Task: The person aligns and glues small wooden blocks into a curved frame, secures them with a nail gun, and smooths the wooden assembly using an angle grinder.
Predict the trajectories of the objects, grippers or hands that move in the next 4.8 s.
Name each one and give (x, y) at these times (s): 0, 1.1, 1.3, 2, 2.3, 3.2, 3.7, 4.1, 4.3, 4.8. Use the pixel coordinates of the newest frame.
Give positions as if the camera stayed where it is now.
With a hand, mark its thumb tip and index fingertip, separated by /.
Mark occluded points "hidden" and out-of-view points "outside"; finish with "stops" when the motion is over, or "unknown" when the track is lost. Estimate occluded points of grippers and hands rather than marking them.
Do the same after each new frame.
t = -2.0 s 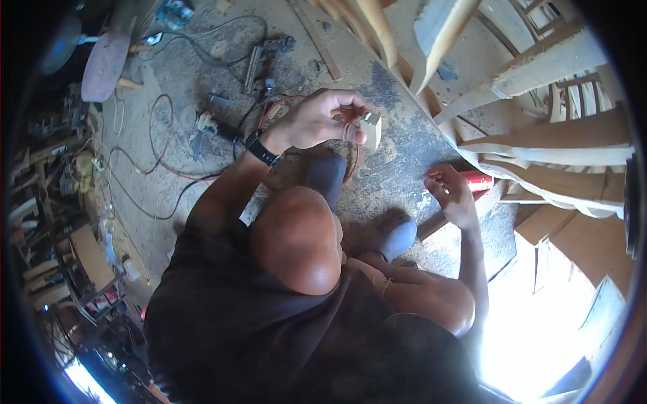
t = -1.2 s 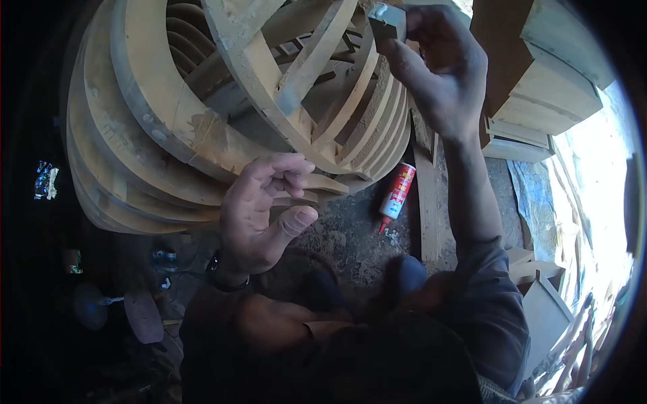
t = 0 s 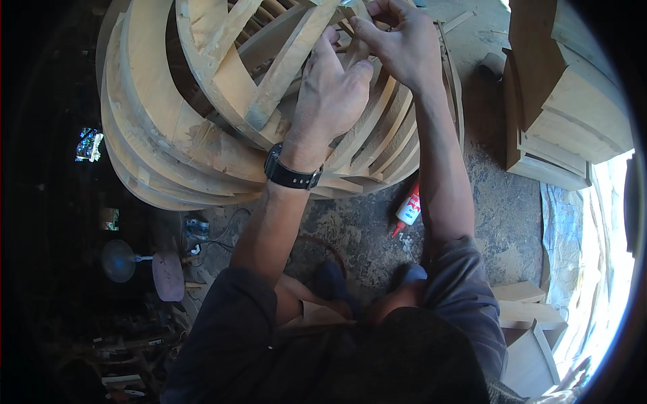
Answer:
left hand: (368, 62)/(329, 32) (366, 65)/(358, 27) (366, 63)/(354, 28) (375, 81)/(356, 53) (371, 80)/(356, 49) (358, 23)/(352, 6) (354, 16)/(346, 8) (360, 18)/(356, 8) (352, 14)/(348, 4) (356, 15)/(352, 9)
right hand: (359, 18)/(369, 22) (359, 15)/(370, 13) (356, 16)/(363, 19) (358, 11)/(358, 12) (358, 13)/(358, 11) (359, 19)/(359, 31) (359, 20)/(352, 32) (356, 14)/(358, 27) (356, 22)/(356, 34) (355, 23)/(351, 36)

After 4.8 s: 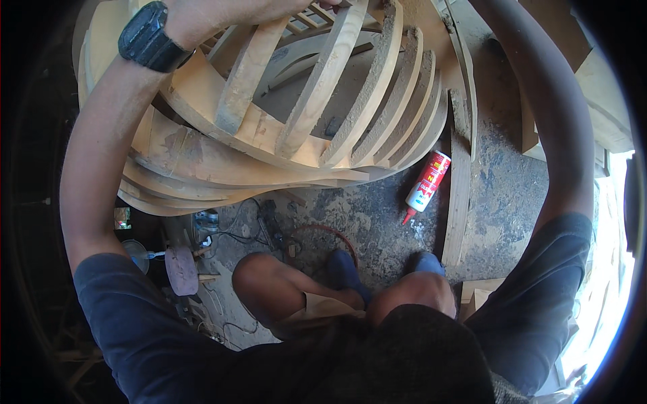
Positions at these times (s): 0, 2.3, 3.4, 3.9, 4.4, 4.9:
blue pneumatic nail gun: (269, 224) (274, 216) hidden (223, 228) (198, 246) (157, 248)
left hand: outside (277, 229)/(275, 227) (261, 198)/(261, 197) (255, 222)/(254, 214) (247, 236)/(242, 223) (210, 271)/(192, 248)

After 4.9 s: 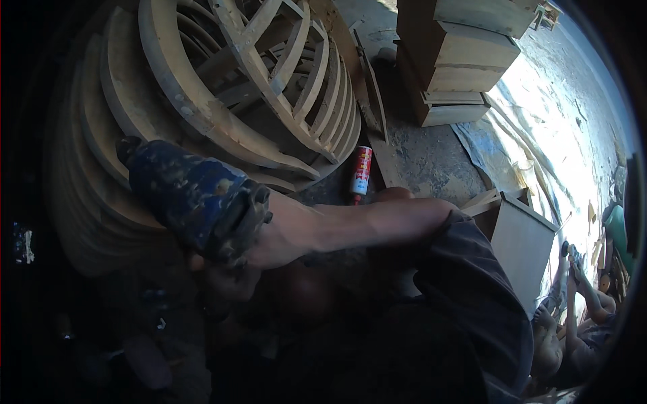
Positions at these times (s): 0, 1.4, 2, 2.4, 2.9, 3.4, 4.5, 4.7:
small wooden block: (292, 8) (314, 35) stops
blue pneumatic nail gun: (197, 197) (415, 144) (420, 73) stops
left hand: (233, 252)/(211, 227) (306, 33)/(286, 48) (299, 38)/(285, 52) (295, 40)/(287, 52) (298, 36)/(289, 50) (300, 36)/(290, 52) (306, 38)/(295, 51) (306, 38)/(295, 51)
right hand: (215, 261)/(199, 231) (391, 128)/(400, 135) (310, 58)/(306, 43) (313, 53)/(305, 43) (317, 51)/(306, 40) (314, 52)/(303, 46) (332, 44)/(324, 47) (323, 46)/(313, 57)

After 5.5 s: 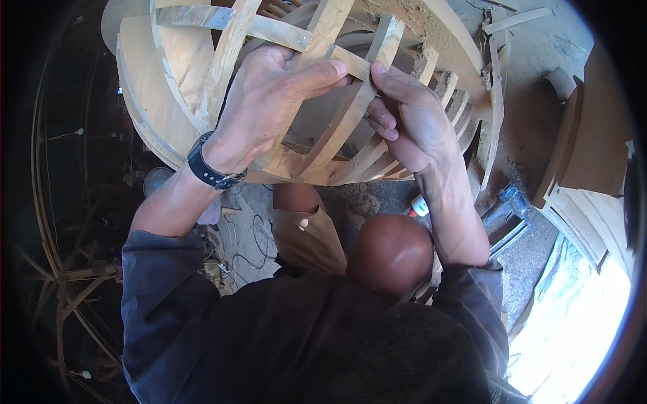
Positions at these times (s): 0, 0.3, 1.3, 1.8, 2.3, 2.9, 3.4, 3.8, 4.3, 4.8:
small wooden block: (351, 63) (351, 63) (354, 65) (341, 62) (361, 63) (369, 63) hidden hidden hidden hidden
blue pneumatic nail gun: (505, 217) (505, 217) (505, 217) (505, 208) (509, 214) (509, 196) (319, 184) (337, 177) (300, 196) (297, 196)
left hand: (341, 65)/(343, 61) (342, 63)/(345, 60) (346, 57)/(347, 59) (330, 48)/(338, 57) (347, 44)/(350, 55) (355, 44)/(368, 55) (347, 44)/(366, 65) (342, 55)/(363, 72) (345, 50)/(366, 66) (356, 46)/(368, 60)
right hand: (377, 64)/(363, 76) (376, 63)/(362, 77) (494, 138)/(480, 133) (497, 200)/(510, 213) (492, 200)/(517, 215) (501, 189)/(513, 177) (425, 119)/(436, 153) (422, 106)/(452, 166) (379, 109)/(423, 116) (369, 94)/(417, 123)

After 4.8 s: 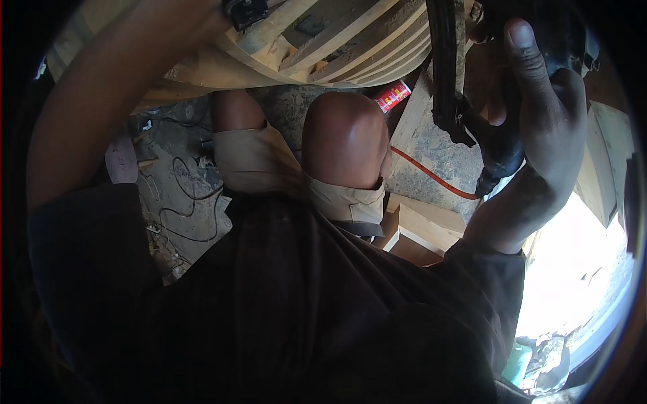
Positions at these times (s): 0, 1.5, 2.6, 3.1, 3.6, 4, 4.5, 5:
blue pneumatic nail gun: (505, 56) (498, 56) (541, 74) (534, 72) (523, 70) (522, 53) (541, 57) (525, 90)
left hand: outside outside outside outside outside outside outside (435, 64)/(438, 17)
right hand: (514, 9)/(491, 32) (505, 3)/(491, 18) (540, 62)/(510, 54) (533, 60)/(499, 60) (525, 65)/(490, 54) (539, 54)/(489, 15) (550, 54)/(497, 17) (592, 98)/(558, 67)

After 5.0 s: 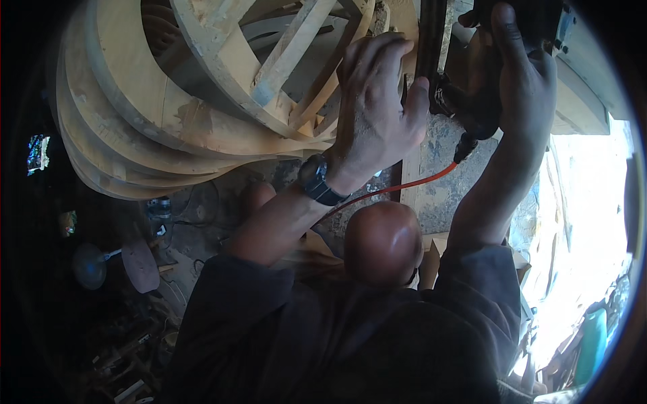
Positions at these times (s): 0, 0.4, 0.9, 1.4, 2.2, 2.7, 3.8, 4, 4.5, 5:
blue pneumatic nail gun: (483, 42) (541, 74) (461, 53) (449, 43) (447, 44) (448, 42) (454, 19) (458, 20) (451, 31) (448, 35)
left hand: (417, 76)/(403, 36) (401, 30)/(370, 10) outside outside outside (380, 26)/(376, 16) (388, 53)/(373, 5) (388, 57)/(376, 8) (383, 55)/(377, 11) (389, 51)/(377, 7)
right hand: (522, 17)/(494, 20) (573, 42)/(542, 48) (482, 10)/(464, 46) (464, 11)/(442, 46) (466, 16)/(446, 50) (467, 18)/(449, 54) outside outside outside outside

